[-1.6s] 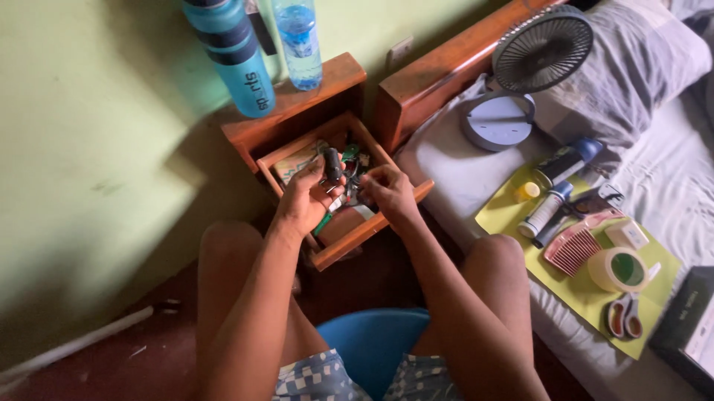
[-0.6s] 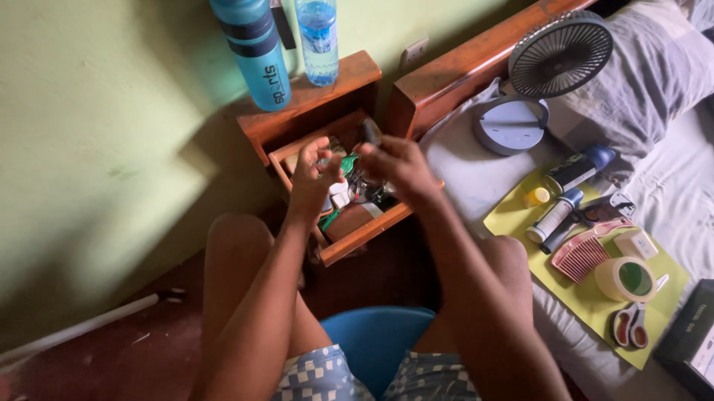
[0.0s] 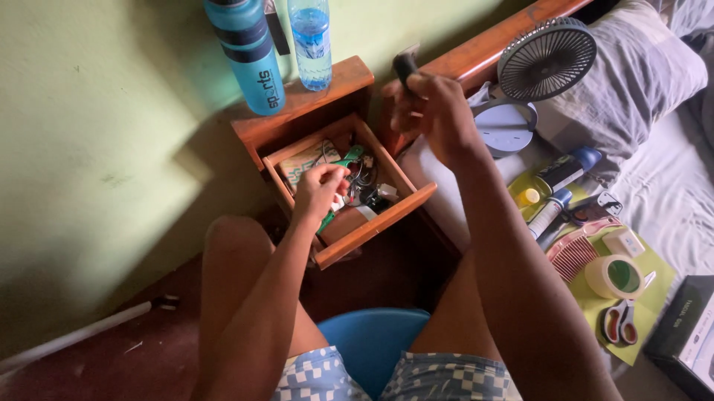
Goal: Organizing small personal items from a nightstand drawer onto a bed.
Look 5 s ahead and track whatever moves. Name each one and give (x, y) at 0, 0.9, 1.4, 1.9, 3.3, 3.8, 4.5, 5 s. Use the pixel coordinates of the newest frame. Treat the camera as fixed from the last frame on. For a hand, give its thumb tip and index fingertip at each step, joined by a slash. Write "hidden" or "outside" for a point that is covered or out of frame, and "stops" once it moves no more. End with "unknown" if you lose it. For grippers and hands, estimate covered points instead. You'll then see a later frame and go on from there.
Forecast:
small black cylindrical device: (406, 70) (382, 191) (363, 175) (336, 165) (338, 170) (338, 167) (349, 179) (445, 201)
left hand: (340, 172)/(348, 172) (342, 162)/(340, 134) (355, 172)/(366, 168) (332, 163)/(338, 151) (336, 178)/(331, 171) (332, 176)/(327, 167) (351, 191)/(340, 177) (368, 203)/(369, 185)
right hand: (416, 83)/(404, 100) (392, 201)/(385, 202) (380, 200)/(380, 199) (369, 159)/(369, 168) (365, 171)/(368, 180) (357, 178)/(359, 185) (355, 186)/(360, 191) (425, 219)/(421, 194)

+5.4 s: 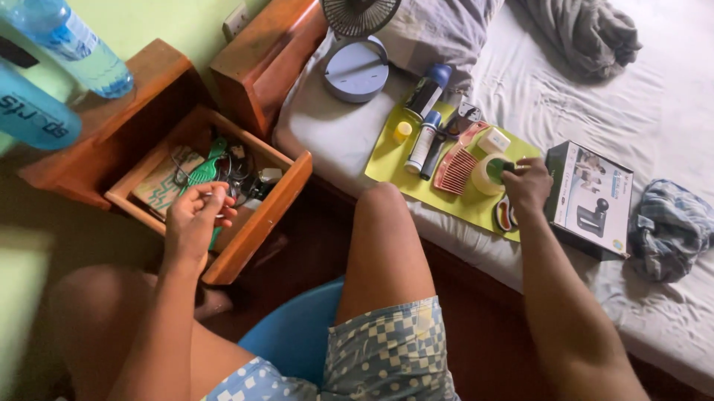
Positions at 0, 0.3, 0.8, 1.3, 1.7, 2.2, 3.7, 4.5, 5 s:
small black cylindrical device: (508, 168) (489, 167) (478, 172) stops
black charger with cable: (239, 174) (239, 174) (239, 174) (232, 169) (170, 105) outside (214, 200) (188, 197) (208, 213)
green hair pick comb: (207, 166) (207, 166) (207, 166) (207, 166) (158, 177) outside stops
left hand: (216, 189)/(219, 186) (159, 182)/(158, 183) (144, 183)/(143, 190) (150, 182)/(154, 183) (156, 183)/(160, 186) (159, 189)/(168, 190) (230, 200)/(227, 179) (227, 197)/(199, 162) (203, 190)/(228, 180)
right hand: (496, 174)/(509, 164) (498, 159)/(507, 151) (244, 184)/(245, 172) (247, 184)/(239, 170) (195, 130)/(202, 105) outside (259, 188)/(259, 180) (230, 263)/(226, 268) (225, 199)/(220, 190)

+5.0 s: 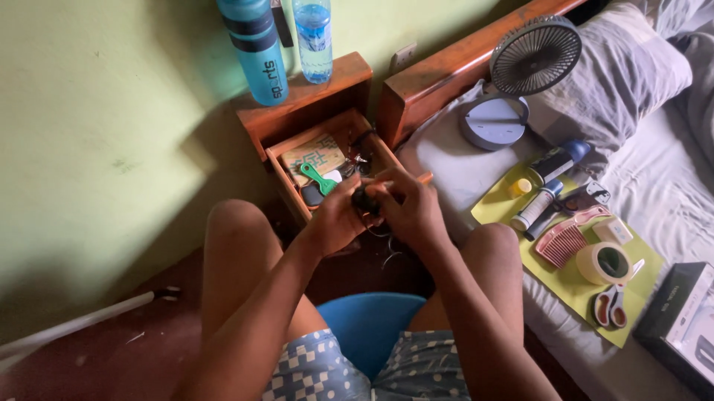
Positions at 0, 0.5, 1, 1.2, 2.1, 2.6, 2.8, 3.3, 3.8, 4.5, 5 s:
black charger with cable: (365, 200) (372, 200) (377, 200) (373, 193) (373, 200) (358, 192) (356, 194) (376, 198) (388, 215) (327, 176) (316, 168)
left hand: (356, 180)/(377, 180) (358, 175)/(376, 184) (365, 178)/(376, 188) (359, 177)/(364, 182) (374, 186)/(370, 182) (339, 169)/(355, 172) (341, 172)/(357, 179) (371, 185)/(372, 182) (395, 218)/(401, 202) (306, 170)/(332, 161) (291, 161)/(324, 151)
right hand: (373, 194)/(372, 186) (391, 183)/(392, 184) (394, 183)/(396, 183) (382, 191)/(385, 192) (378, 177)/(386, 176) (362, 238)/(361, 207) (356, 244)/(354, 229) (378, 219)/(379, 220) (405, 213)/(406, 204) (491, 163)/(491, 190) (480, 190)/(498, 173)

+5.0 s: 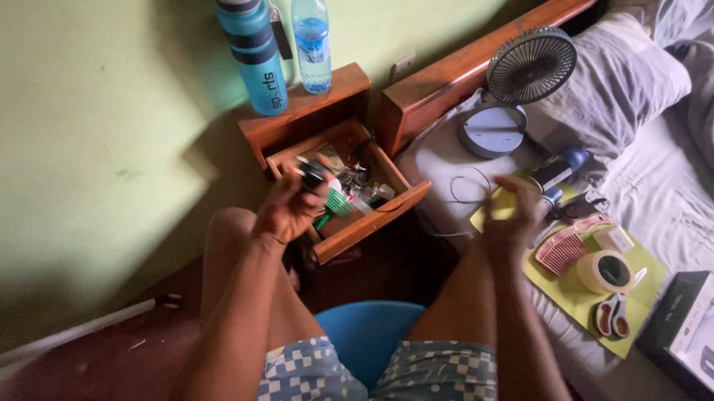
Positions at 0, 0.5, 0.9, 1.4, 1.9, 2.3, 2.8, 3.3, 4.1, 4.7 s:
black charger with cable: (312, 174) (346, 193) (353, 190) (374, 211) (369, 204) (360, 195) (381, 218) (393, 223) (376, 195) (392, 210)
left hand: (288, 167)/(321, 157) (338, 184)/(353, 178) (339, 176)/(352, 175) (368, 194)/(383, 193) (376, 197)/(384, 191) (362, 186)/(372, 187) (377, 203)/(387, 199) (387, 212)/(394, 213) (371, 194)/(366, 181) (395, 213)/(389, 194)
right hand: (475, 195)/(493, 178) (378, 236)/(366, 223) (364, 231)/(359, 220) (376, 188)/(376, 180) (384, 198)/(383, 201) (368, 216)/(365, 231) (384, 202)/(383, 196) (408, 210)/(394, 197) (381, 217)/(377, 219) (405, 202)/(409, 200)

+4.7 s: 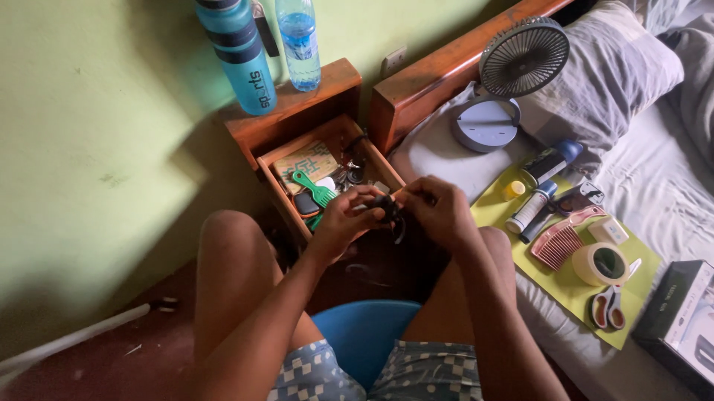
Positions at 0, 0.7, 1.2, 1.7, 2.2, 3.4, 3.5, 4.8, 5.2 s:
black charger with cable: (385, 209) (364, 197) (379, 212) (358, 190) (377, 210) (365, 195) (369, 197) (373, 205) (369, 198)
left hand: (388, 212)/(381, 193) (360, 195)/(353, 182) (373, 213)/(375, 194) (342, 186)/(345, 176) (377, 213)/(371, 193) (366, 202)/(357, 179) (371, 204)/(362, 182) (362, 202)/(363, 188) (364, 202)/(355, 187)
right hand: (398, 201)/(402, 199) (364, 236)/(365, 240) (391, 205)/(392, 199) (367, 236)/(357, 225) (388, 207)/(391, 200) (380, 237)/(374, 237) (388, 236)/(389, 239) (380, 206)/(375, 200) (365, 226)/(355, 234)

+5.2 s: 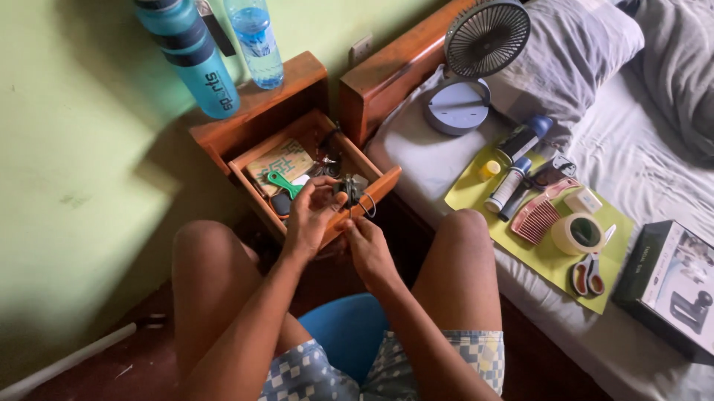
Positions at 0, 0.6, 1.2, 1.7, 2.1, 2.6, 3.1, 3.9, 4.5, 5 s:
black charger with cable: (350, 193) (351, 190) (359, 196) (358, 200) (363, 202) (365, 205) (365, 203) (363, 204) (382, 225) (385, 221)
left hand: (346, 197)/(336, 183) (348, 194)/(336, 178) (356, 200)/(346, 184) (353, 201)/(346, 185) (357, 204)/(350, 186) (357, 205)/(355, 188) (366, 213)/(358, 188) (366, 215)/(357, 189) (382, 237)/(379, 210) (379, 214)/(380, 208)
right hand: (349, 221)/(339, 230) (355, 247)/(343, 237) (414, 175)/(402, 165) (392, 209)/(389, 211) (389, 201)/(390, 203) (388, 203)/(390, 204) (386, 207)/(386, 210) (384, 214)/(382, 206) (378, 153)/(381, 162) (372, 244)/(386, 204)

